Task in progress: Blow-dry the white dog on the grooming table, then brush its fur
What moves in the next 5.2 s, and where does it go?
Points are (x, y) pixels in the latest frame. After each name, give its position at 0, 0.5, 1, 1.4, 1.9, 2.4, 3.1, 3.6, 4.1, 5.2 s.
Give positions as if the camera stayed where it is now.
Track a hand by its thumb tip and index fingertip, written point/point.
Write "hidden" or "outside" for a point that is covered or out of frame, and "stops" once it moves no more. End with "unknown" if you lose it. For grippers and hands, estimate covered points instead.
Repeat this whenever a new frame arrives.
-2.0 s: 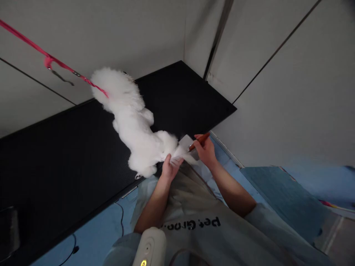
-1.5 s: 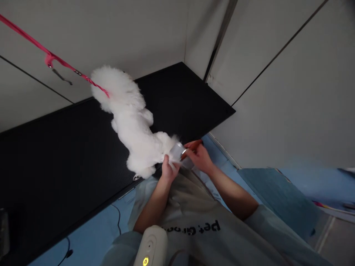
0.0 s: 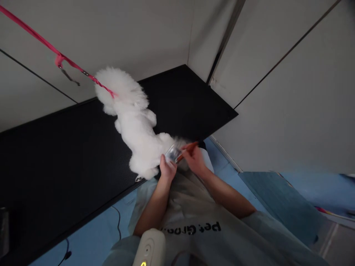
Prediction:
slicker brush with wooden handle: (179, 154) (201, 140) (181, 156) (186, 150) (214, 147) (200, 158) (195, 160) (219, 148) (207, 159) (200, 164)
left hand: (163, 152)/(169, 149) (164, 151)/(173, 149) (164, 151)/(175, 148) (164, 151)/(174, 148) (172, 151)/(182, 150) unknown
right hand: (190, 144)/(191, 143) (195, 141)/(196, 140) (191, 145)/(192, 144) (194, 144)/(194, 143) (211, 149)/(212, 149) (209, 152)/(211, 151) (205, 156)/(206, 155) (223, 151)/(224, 150) (222, 150)/(221, 147) (187, 155)/(192, 159)

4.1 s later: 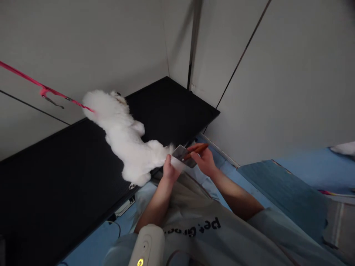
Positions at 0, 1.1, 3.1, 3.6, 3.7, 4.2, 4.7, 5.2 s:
slicker brush with wooden handle: (187, 155) (180, 160) (153, 159) (160, 150) (161, 150) (174, 135) (159, 152) (170, 142)
fluffy white dog: (123, 137) hidden (117, 134) stops
right hand: (198, 145)/(199, 142) (167, 153)/(173, 157) (162, 150)/(164, 149) (162, 150)/(163, 148) (169, 145)/(170, 143) (171, 141)/(172, 142) (163, 152)/(165, 151) (170, 146)/(172, 146)

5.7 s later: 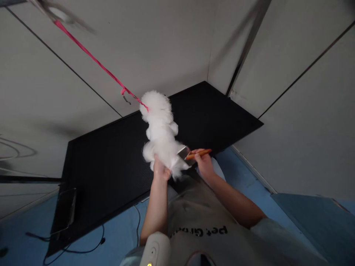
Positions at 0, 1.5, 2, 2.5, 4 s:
slicker brush with wooden handle: (190, 155) (177, 164) (193, 154) (185, 161) (177, 174)
left hand: (157, 151)/(165, 147) (155, 159)/(160, 156) unknown
right hand: (196, 154)/(197, 154) (183, 158)/(184, 158) (195, 154)/(195, 154) (192, 158)/(192, 158) (186, 162)/(188, 161)

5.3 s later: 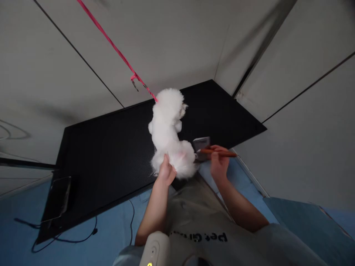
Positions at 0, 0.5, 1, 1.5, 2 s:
slicker brush with wooden handle: (207, 150) (196, 154) (205, 152) (199, 157) (194, 161)
left hand: (167, 152)/(181, 151) (167, 149)/(177, 147) (167, 148)/(176, 147) (166, 150)/(174, 148) (171, 150)/(181, 149)
right hand: (208, 152)/(208, 152) (203, 152)/(205, 152) (204, 155)/(205, 155) (200, 160)/(201, 159) (202, 159)/(202, 159)

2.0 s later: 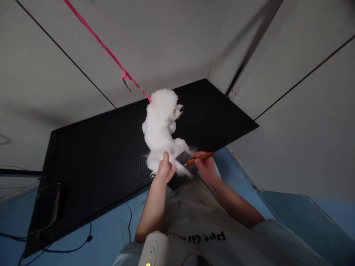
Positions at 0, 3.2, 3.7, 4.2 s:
slicker brush with wooden handle: (190, 160) (205, 171) (222, 161) (226, 162)
left hand: (166, 151)/(177, 149) (191, 162)/(193, 169) (193, 161)/(195, 162) (191, 158)/(193, 157)
right hand: (198, 158)/(198, 158) (219, 164)/(219, 165) (222, 160)/(221, 161) (232, 157)/(232, 157)

